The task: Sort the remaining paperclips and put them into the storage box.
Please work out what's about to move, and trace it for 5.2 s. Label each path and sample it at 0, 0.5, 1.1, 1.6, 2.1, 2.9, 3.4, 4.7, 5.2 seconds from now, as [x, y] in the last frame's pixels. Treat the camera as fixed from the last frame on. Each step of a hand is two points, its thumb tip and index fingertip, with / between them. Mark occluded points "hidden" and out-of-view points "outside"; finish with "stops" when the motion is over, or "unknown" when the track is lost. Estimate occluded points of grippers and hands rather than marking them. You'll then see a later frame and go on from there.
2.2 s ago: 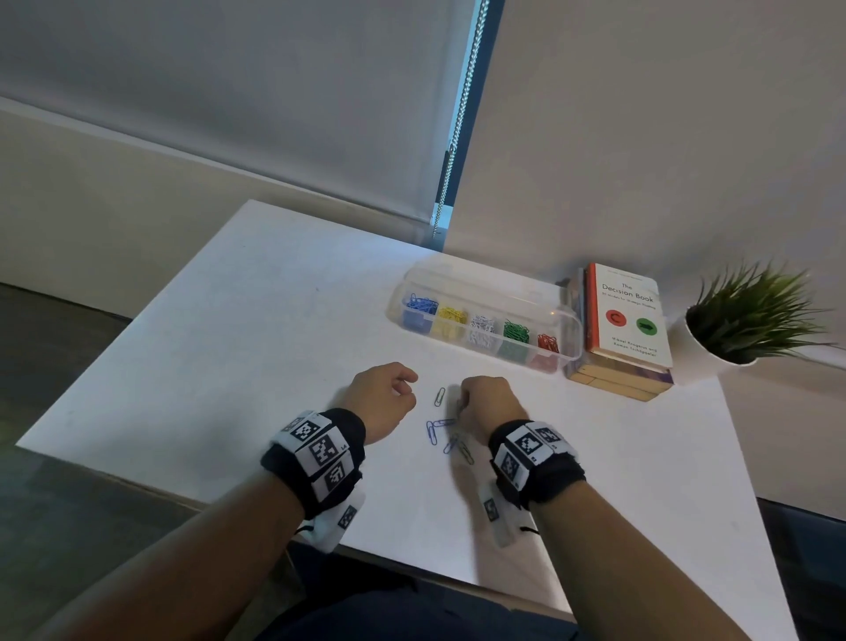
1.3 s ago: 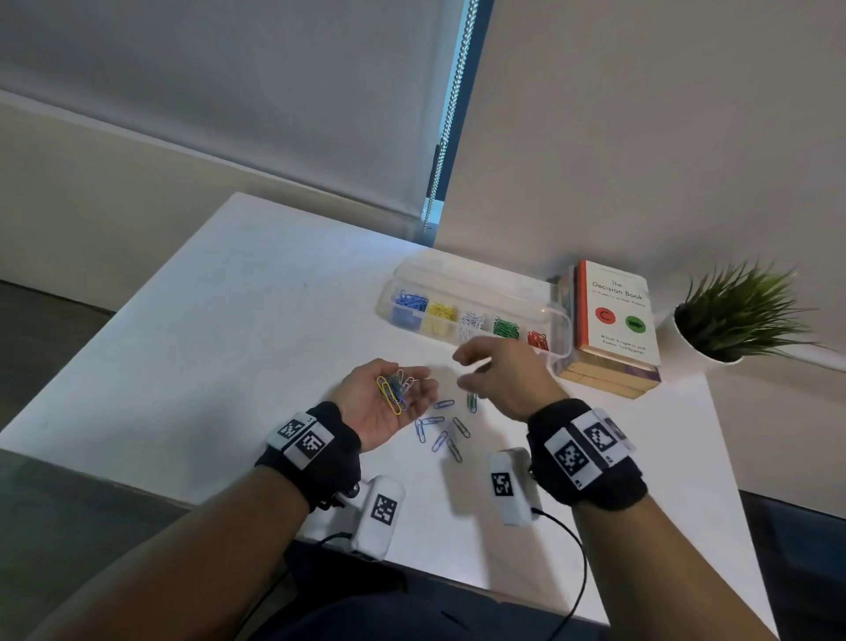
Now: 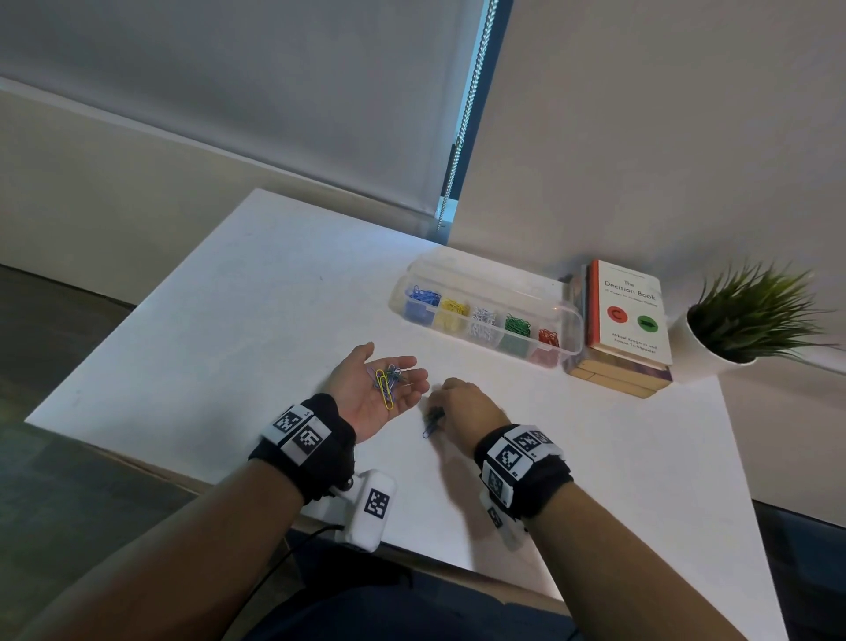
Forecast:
bunch of mixed-color paperclips: [389, 383] [388, 383] [429, 359] [463, 339] [445, 331] [415, 334] [429, 336] [436, 347] [430, 328]
bunch of blue, green and white paperclips: [432, 420] [461, 425] stops
yellow paperclip: [383, 387] [384, 389] [430, 360] [468, 336] [471, 313] [461, 303] hidden hidden hidden
green paperclip: hidden hidden hidden hidden hidden hidden [441, 325] hidden [470, 300]
left hand: [376, 347]/[415, 364] [377, 347]/[415, 366] [442, 342]/[478, 349] [452, 316]/[491, 309] [440, 308]/[475, 303] [408, 311]/[443, 308] [413, 297]/[465, 306] [458, 329]/[470, 315] [433, 300]/[464, 303]
right hand: [442, 423]/[428, 423] [459, 415]/[452, 421] [441, 366]/[446, 367] [471, 361]/[482, 354] [481, 330]/[486, 333] [474, 299]/[474, 307] [450, 333]/[441, 328] [476, 304]/[471, 306] [484, 295]/[475, 295]

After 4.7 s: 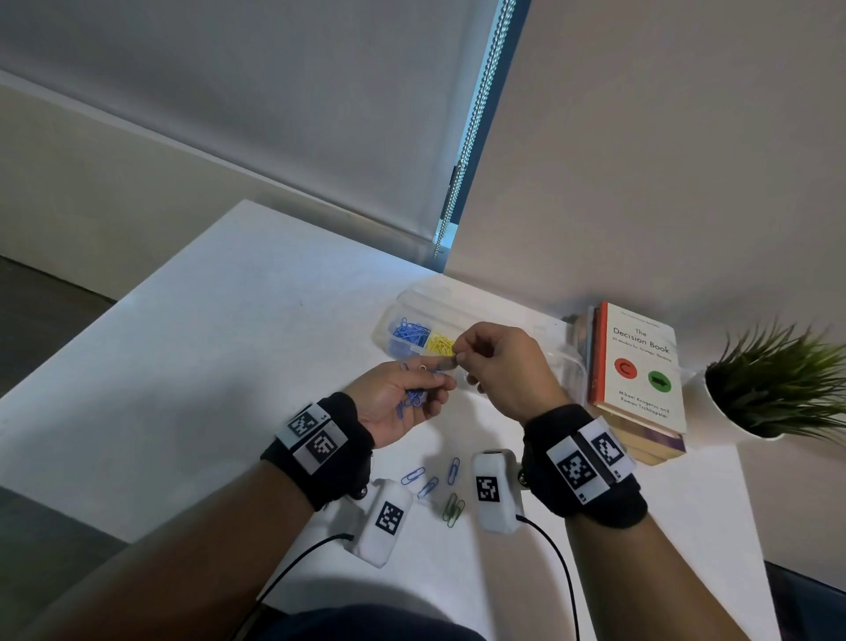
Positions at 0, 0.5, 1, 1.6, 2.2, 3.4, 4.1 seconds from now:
bunch of mixed-color paperclips: [414, 398] [409, 376] [383, 380] [426, 366] [427, 376] hidden [432, 376]
green paperclip: hidden [455, 349] [438, 316] [520, 350] hidden hidden hidden
green paperclip: hidden [395, 376] [405, 371] [415, 366] [423, 372] hidden [524, 343]
left hand: [441, 379]/[456, 363] [415, 344]/[450, 350] [376, 344]/[418, 356] [414, 323]/[463, 343] [417, 328]/[472, 352] [407, 335]/[460, 359] [414, 337]/[462, 352]
right hand: [463, 353]/[456, 357] [473, 344]/[462, 344] [458, 311]/[449, 313] [546, 339]/[530, 342] [450, 392]/[423, 375] [424, 377]/[409, 371] [521, 333]/[521, 330]

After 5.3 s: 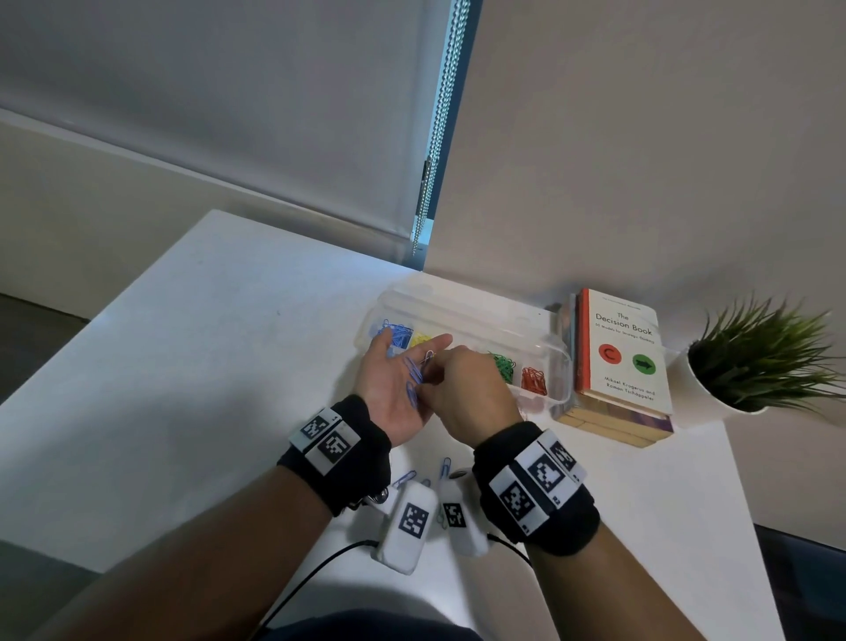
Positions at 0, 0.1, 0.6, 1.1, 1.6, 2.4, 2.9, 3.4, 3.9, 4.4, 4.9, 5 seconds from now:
bunch of mixed-color paperclips: [415, 378] [415, 378] [426, 358] [415, 363] [358, 372] [387, 350] [358, 365] hidden hidden hidden hidden hidden
blue paperclip: [411, 397] [411, 395] [411, 391] [398, 393] [343, 400] [376, 347] [397, 314] hidden hidden hidden hidden hidden
left hand: [388, 330]/[448, 343] [386, 329]/[449, 342] [390, 325]/[449, 339] [383, 326]/[439, 342] [330, 340]/[380, 349] [355, 319]/[407, 334] [327, 331]/[377, 343] [362, 335]/[418, 354] [402, 337]/[427, 353] [396, 400]/[403, 406] [397, 500]/[409, 457] [397, 492]/[412, 460]
right hand: [423, 387]/[422, 383] [424, 386]/[421, 385] [434, 366]/[423, 348] [424, 360]/[420, 357] [400, 322]/[410, 323] [373, 390]/[372, 384] [404, 319]/[401, 322] [394, 369]/[386, 367] [465, 336]/[450, 337] [468, 428]/[467, 407] [448, 510]/[441, 484] [452, 503]/[445, 480]

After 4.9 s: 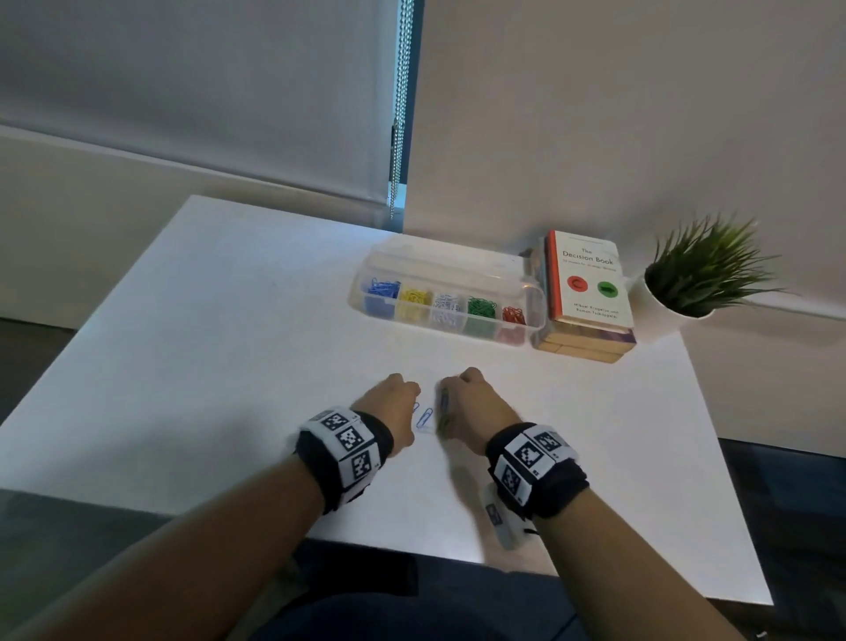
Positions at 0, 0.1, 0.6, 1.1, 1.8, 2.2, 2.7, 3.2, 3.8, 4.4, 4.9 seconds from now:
bunch of blue, green and white paperclips: [426, 418] [426, 418] [421, 414] [418, 414] hidden hidden [361, 388] [363, 385] stops
green paperclip: hidden hidden hidden hidden [428, 443] [428, 443] [428, 443] [422, 432] [414, 434] [413, 438] [449, 362]
left hand: [405, 429]/[411, 394] [405, 423]/[414, 396] [374, 400]/[398, 380] [383, 400]/[402, 383] [393, 378]/[402, 371] [399, 355]/[436, 367] [365, 364]/[390, 369] [370, 359]/[390, 368] [374, 353]/[399, 371] [376, 375]/[395, 365] [371, 362]/[396, 357]
right hand: [451, 430]/[442, 410] [454, 424]/[445, 407] [425, 420]/[412, 403] [427, 420]/[417, 417] [447, 400]/[443, 404] [395, 383]/[397, 384] [432, 439]/[421, 399] [438, 425]/[421, 436] [431, 395]/[420, 392] [421, 440]/[421, 424] [429, 411]/[427, 418]

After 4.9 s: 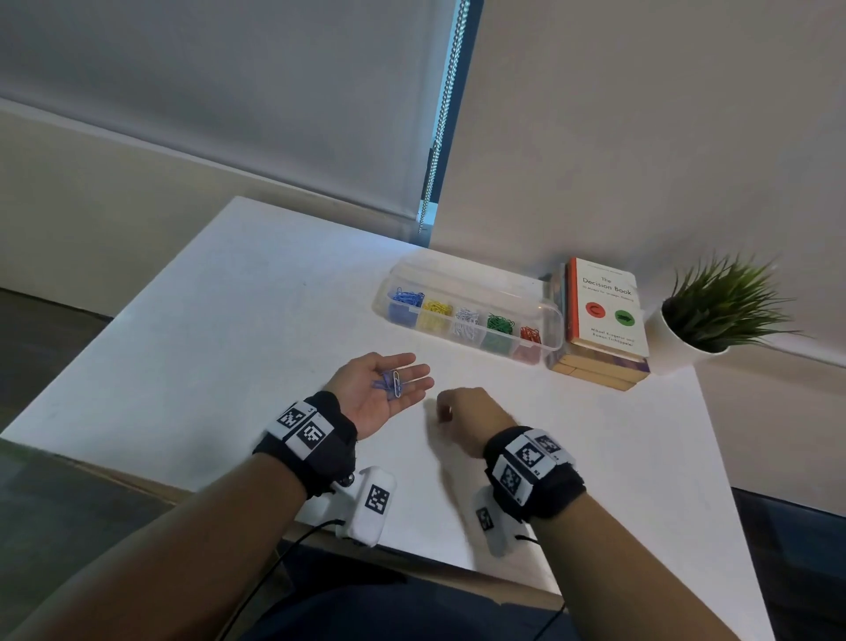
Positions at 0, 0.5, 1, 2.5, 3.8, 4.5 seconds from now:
bunch of blue, green and white paperclips: [390, 383] [416, 358] [433, 328] [427, 325] [399, 328] hidden
green paperclip: [468, 371] [506, 305] hidden hidden hidden hidden
left hand: [395, 363]/[418, 361] [421, 352]/[443, 337] [435, 321]/[454, 305] [383, 285]/[445, 307] [400, 329]/[414, 310] [446, 340]/[445, 321]
right hand: [444, 417]/[442, 424] [515, 302]/[507, 310] [451, 332]/[437, 319] [441, 301]/[440, 304] [409, 279]/[413, 286] [439, 325]/[444, 334]

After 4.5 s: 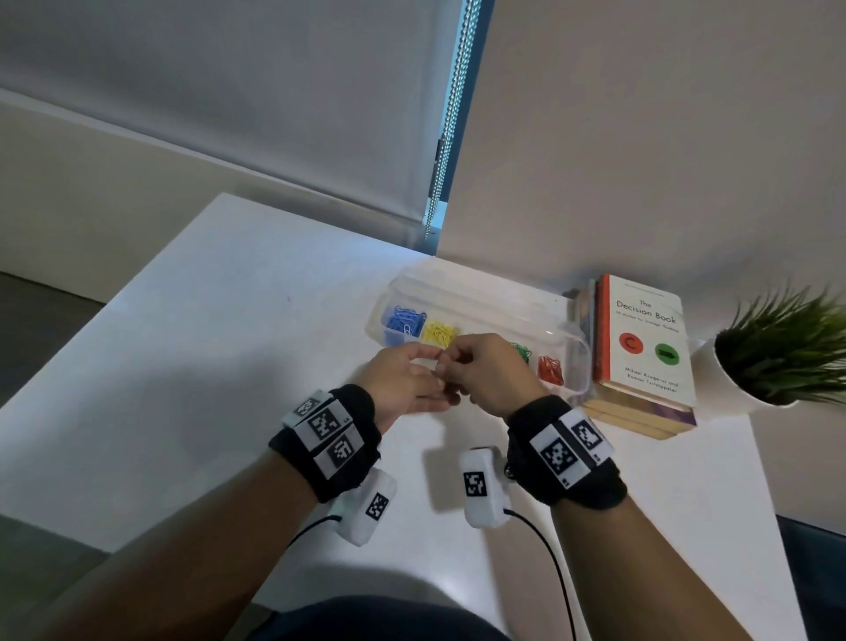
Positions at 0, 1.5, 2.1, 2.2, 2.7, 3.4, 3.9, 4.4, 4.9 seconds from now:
clear plastic storage box: [480, 338] [480, 338] [480, 338] [480, 338] [480, 338] [462, 341] [466, 331] [462, 348] [466, 349]
white paperclip: hidden hidden [456, 300] [471, 319] hidden hidden hidden hidden hidden
left hand: [446, 384]/[447, 359] [384, 316]/[386, 305] [385, 317]/[384, 308] [384, 317]/[384, 306] [384, 284]/[383, 273] [385, 289]/[384, 278] [363, 233]/[394, 263] [372, 311]/[399, 301] [401, 348]/[422, 313]
right hand: [438, 364]/[444, 376] [400, 314]/[408, 319] [457, 286]/[461, 295] [472, 303]/[478, 310] [550, 317]/[562, 310] [542, 324]/[574, 329] [622, 290]/[583, 311] [540, 368]/[542, 369] [529, 388]/[523, 366]

